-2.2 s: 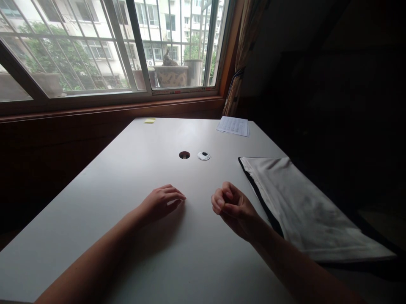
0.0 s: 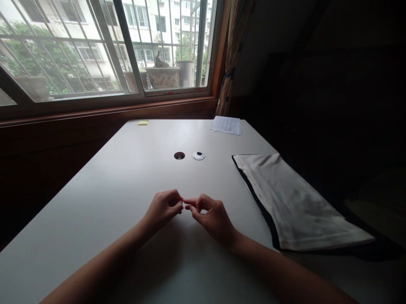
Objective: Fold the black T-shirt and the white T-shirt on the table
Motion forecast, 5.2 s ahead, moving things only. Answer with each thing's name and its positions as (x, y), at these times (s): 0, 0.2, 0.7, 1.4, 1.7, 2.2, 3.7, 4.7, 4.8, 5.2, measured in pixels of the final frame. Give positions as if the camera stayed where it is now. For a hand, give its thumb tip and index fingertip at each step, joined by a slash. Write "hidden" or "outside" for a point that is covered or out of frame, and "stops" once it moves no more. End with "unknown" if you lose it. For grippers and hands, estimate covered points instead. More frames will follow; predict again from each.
white T-shirt: (289, 203) (289, 203) (289, 203) (289, 203) (289, 203) (289, 203) (282, 203) (209, 219) (208, 220) (196, 212)
left hand: (183, 203)/(181, 207) (183, 201)/(182, 204) (184, 203)/(184, 205) (179, 202)/(175, 206) (177, 200)/(172, 205) (179, 192)/(178, 192) (169, 183)/(175, 183) (174, 197)/(178, 176) (176, 197)/(179, 178) (146, 173)/(145, 167)
right hand: (190, 208)/(200, 213) (192, 206)/(203, 211) (192, 207)/(202, 211) (190, 212)/(199, 218) (189, 216)/(191, 221) (198, 206)/(203, 212) (270, 171)/(271, 174) (201, 186)/(198, 175) (204, 198)/(201, 186) (229, 219)/(223, 208)

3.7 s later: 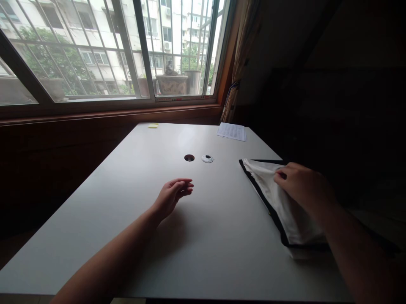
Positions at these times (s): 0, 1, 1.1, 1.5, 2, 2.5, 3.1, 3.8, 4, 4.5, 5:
white T-shirt: (289, 203) (226, 213) (225, 213) (213, 206) (193, 172) (191, 186) (196, 183) (208, 166) (206, 168) (203, 185) (202, 190)
left hand: (187, 180)/(191, 181) (194, 192)/(194, 174) (195, 192)/(195, 176) (167, 170)/(164, 165) (131, 157)/(122, 156) (134, 160)/(127, 154) (185, 192)/(187, 187) (152, 167)/(153, 166) (134, 159)/(131, 159) (184, 194)/(189, 180) (171, 179)/(175, 177)
right hand: (278, 174)/(278, 177) (217, 184)/(213, 174) (218, 196)/(214, 185) (240, 216)/(234, 207) (242, 158)/(233, 153) (218, 165)/(216, 164) (200, 162)/(199, 164) (221, 136)/(226, 141) (216, 140)/(222, 145) (218, 154)/(215, 155) (197, 183)/(197, 184)

